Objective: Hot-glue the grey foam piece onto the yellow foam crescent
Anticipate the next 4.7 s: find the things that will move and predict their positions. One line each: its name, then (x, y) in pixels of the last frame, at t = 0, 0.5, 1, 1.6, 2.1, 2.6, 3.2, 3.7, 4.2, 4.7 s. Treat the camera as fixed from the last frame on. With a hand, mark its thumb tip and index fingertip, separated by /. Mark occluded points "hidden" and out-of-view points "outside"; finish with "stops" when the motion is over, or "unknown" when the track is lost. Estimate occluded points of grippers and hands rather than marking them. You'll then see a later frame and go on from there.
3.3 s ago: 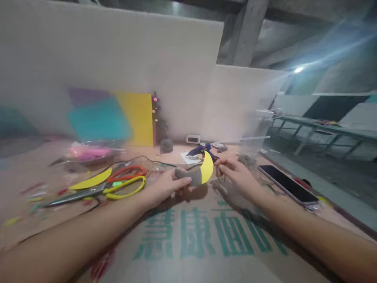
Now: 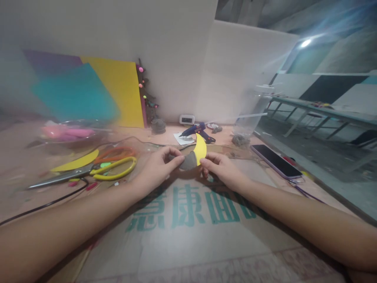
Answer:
yellow and grey foam crescent: (196, 157) (199, 158) (202, 164) (198, 174) (197, 175) (197, 176) (201, 164) (199, 158) (198, 160) (198, 155)
left hand: (186, 157)/(181, 160) (188, 165)/(189, 159) (189, 169)/(194, 166) (191, 170)/(194, 165) (190, 178)/(193, 174) (190, 168)/(185, 170) (186, 152)/(183, 156) (189, 160)/(181, 165) (189, 161)/(180, 167) (188, 160)/(181, 171)
right hand: (198, 160)/(200, 167) (195, 166)/(199, 171) (197, 161)/(202, 168) (194, 169)/(197, 176) (194, 170)/(197, 177) (193, 173)/(194, 178) (198, 159)/(200, 163) (196, 164)/(199, 169) (195, 168)/(201, 174) (199, 158)/(201, 170)

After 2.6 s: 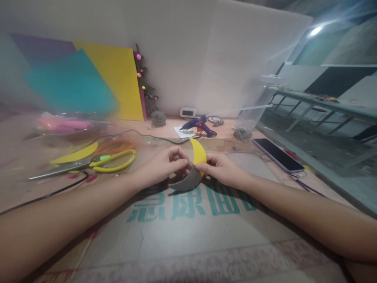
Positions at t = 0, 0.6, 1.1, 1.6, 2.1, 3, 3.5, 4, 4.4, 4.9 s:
yellow and grey foam crescent: (197, 169) (202, 157) (200, 151) (199, 153) (199, 148) (198, 150) (200, 155) (199, 156) stops
left hand: (191, 162)/(185, 163) (186, 145)/(184, 149) (189, 153)/(181, 159) (190, 154)/(181, 160) (189, 153)/(181, 164) (190, 153)/(182, 163) (190, 157)/(184, 165) (190, 159)/(183, 165) (190, 156)/(184, 162) (187, 153)/(186, 157)
right hand: (194, 166)/(195, 172) (199, 152)/(201, 156) (197, 157)/(200, 163) (196, 161)/(202, 167) (200, 151)/(202, 163) (197, 156)/(201, 166) (197, 153)/(201, 160) (198, 152)/(200, 158) (198, 152)/(204, 160) (198, 153)/(196, 156)

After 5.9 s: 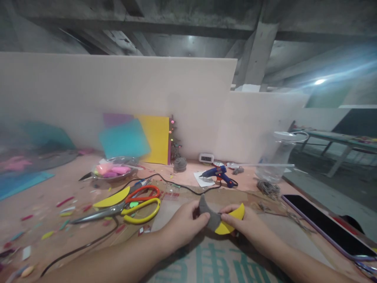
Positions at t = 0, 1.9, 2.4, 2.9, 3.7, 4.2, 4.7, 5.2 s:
yellow and grey foam crescent: (220, 224) (221, 219) (219, 219) (224, 215) stops
right hand: (219, 216)/(220, 217) (223, 212)/(222, 213) (222, 213)/(222, 213) (225, 209)/(227, 211) (223, 212)/(224, 218) (225, 206)/(225, 204) (224, 206)/(223, 207) (224, 208)/(223, 209)

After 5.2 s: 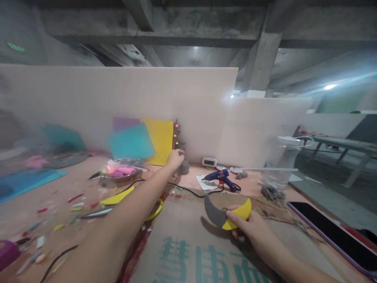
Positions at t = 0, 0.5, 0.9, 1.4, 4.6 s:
yellow and grey foam crescent: (226, 220) (228, 219) (223, 223) (220, 217) (216, 210)
left hand: (187, 153)/(185, 151) (213, 211)/(213, 212) (210, 214)/(212, 217) (210, 207)/(205, 214) (208, 202)/(205, 206)
right hand: (225, 211)/(225, 213) (227, 210)/(229, 215) (223, 215)/(224, 217) (235, 203)/(229, 207) (220, 186)/(223, 180)

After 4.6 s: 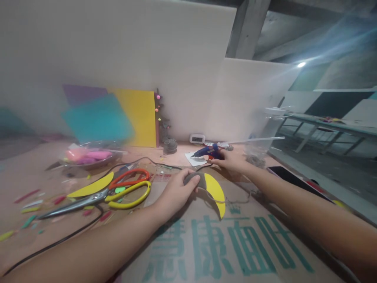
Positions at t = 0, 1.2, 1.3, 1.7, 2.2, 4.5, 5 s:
blue hot glue gun: (208, 152) (244, 184) (242, 185) (239, 189) (238, 193) (238, 191) (239, 188)
right hand: (211, 160)/(212, 154) (238, 190)/(238, 190) (237, 191)/(236, 190) (233, 194)/(237, 195) (230, 199)/(233, 196) (229, 196)/(234, 194) (230, 193)/(236, 194)

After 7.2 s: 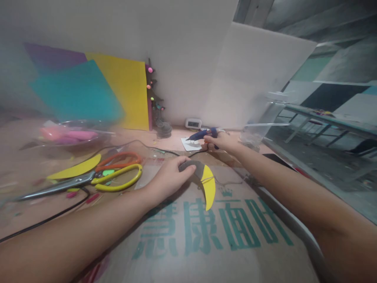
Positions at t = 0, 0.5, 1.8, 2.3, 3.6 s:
yellow and grey foam crescent: (204, 173) (204, 173) (205, 182) (207, 186) (211, 176)
left hand: (196, 166)/(195, 170) (196, 164)/(193, 170) (198, 172)/(195, 176) (199, 174)/(199, 179) (202, 172)/(198, 175)
right hand: (204, 137)/(207, 141) (222, 148)/(224, 141) (215, 168)/(214, 171) (214, 167)/(213, 171) (213, 172)/(215, 182)

